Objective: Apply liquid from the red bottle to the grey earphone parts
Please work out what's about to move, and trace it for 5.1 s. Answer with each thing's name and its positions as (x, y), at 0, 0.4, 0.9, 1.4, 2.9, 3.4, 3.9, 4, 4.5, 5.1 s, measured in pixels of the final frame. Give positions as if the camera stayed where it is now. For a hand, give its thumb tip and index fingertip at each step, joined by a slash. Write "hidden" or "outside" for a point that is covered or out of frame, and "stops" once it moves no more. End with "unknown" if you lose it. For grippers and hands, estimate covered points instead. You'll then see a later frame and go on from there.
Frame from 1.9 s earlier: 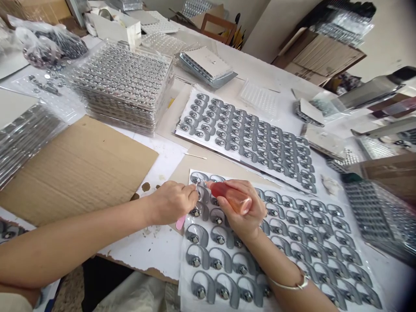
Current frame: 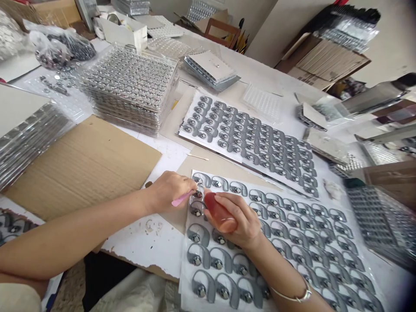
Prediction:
red squeeze bottle: (220, 212) (221, 211) (227, 207) (225, 207) (268, 179) (231, 203) stops
pink thin hand tool: (183, 198) (181, 192) (180, 185) (180, 182) (172, 230) (175, 237) stops
left hand: (190, 190)/(192, 193) (193, 187)/(195, 191) (192, 186)/(194, 188) (192, 185)/(194, 185) (187, 209)/(195, 211) (192, 211)/(192, 210) stops
right hand: (206, 209)/(215, 197) (207, 208)/(215, 196) (213, 203)/(221, 193) (212, 204)/(219, 193) (272, 173)/(260, 169) (217, 198)/(226, 192) (213, 198)/(224, 191) (212, 198)/(223, 190) (212, 198)/(228, 190) (214, 198)/(228, 191)

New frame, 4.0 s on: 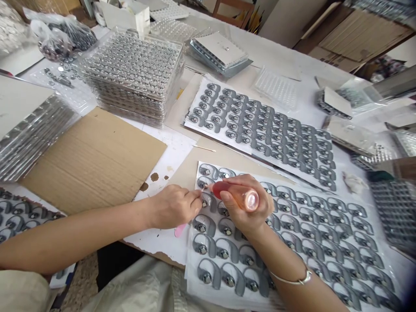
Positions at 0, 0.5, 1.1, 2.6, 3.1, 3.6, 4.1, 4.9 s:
red squeeze bottle: (235, 195) (236, 195) (237, 196) (245, 214) (242, 214) (230, 220) (228, 223) (231, 220)
pink thin hand tool: (181, 228) (182, 227) (181, 227) (180, 220) (179, 220) (180, 220) (180, 218) (181, 210)
left hand: (198, 202)/(197, 201) (197, 202)/(196, 201) (198, 202)/(197, 201) (193, 199)/(197, 200) (192, 199)/(198, 200) (194, 201)/(196, 199) (190, 201)/(195, 200) (190, 197)/(196, 198)
right hand: (220, 189)/(232, 181) (220, 190)/(236, 181) (221, 189)/(237, 182) (228, 210)/(241, 198) (226, 209)/(238, 197) (213, 215)/(225, 201) stops

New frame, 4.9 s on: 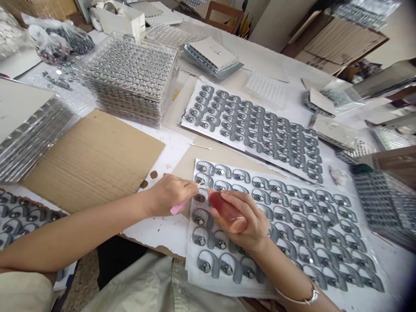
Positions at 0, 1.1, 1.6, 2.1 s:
pink thin hand tool: (181, 205) (179, 185) stops
left hand: (189, 193)/(194, 194) (193, 187)/(195, 186) stops

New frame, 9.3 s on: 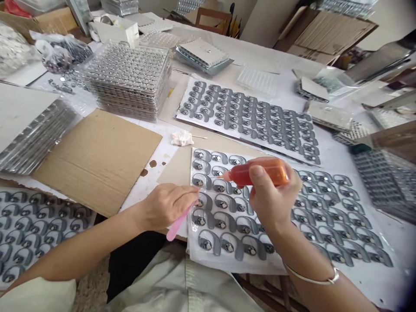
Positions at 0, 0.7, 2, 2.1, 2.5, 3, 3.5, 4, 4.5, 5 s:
red squeeze bottle: (258, 172) (228, 185) (226, 182) (226, 183) (227, 182) (229, 183) (234, 186) (231, 186) (231, 189) (230, 191)
pink thin hand tool: (180, 222) (188, 225) (186, 229) (186, 229) (186, 228) (185, 228) (184, 228) (183, 228) (182, 224) (181, 219)
right hand: (250, 166)/(248, 167) (214, 183)/(223, 174) (212, 179)/(220, 174) (212, 178)/(221, 174) (213, 178)/(223, 174) (214, 180)/(226, 173) (218, 184)/(231, 176) (215, 182)/(228, 175) (215, 184)/(232, 177) (213, 187)/(230, 180)

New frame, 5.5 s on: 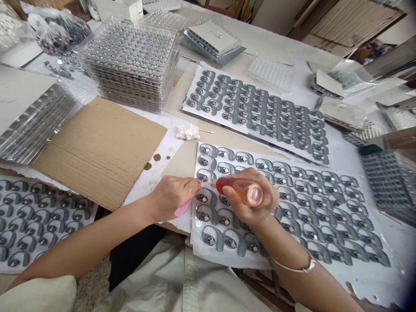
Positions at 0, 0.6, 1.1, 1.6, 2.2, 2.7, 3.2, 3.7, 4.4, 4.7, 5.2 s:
red squeeze bottle: (239, 191) (235, 191) (233, 191) (285, 164) (249, 217) (239, 214) (239, 215) (242, 215) (245, 214) (252, 217) (247, 215)
pink thin hand tool: (185, 206) (184, 186) (184, 183) (186, 183) (183, 249) (186, 258) stops
left hand: (198, 190)/(199, 191) (199, 185)/(198, 183) (198, 183)/(198, 181) (196, 182)/(197, 182) (200, 219)/(200, 218) (199, 221)/(198, 221) (200, 222)/(199, 219) (199, 220)/(199, 219) (199, 220)/(199, 221) (198, 220)/(200, 219) (198, 220)/(198, 221)
right hand: (220, 185)/(239, 179) (219, 186)/(234, 178) (217, 188)/(236, 178) (298, 143)/(288, 155) (234, 212)/(245, 202) (222, 207)/(239, 199) (222, 208)/(241, 200) (223, 206)/(243, 201) (227, 205)/(246, 200) (231, 207)/(265, 211) (227, 206)/(246, 201)

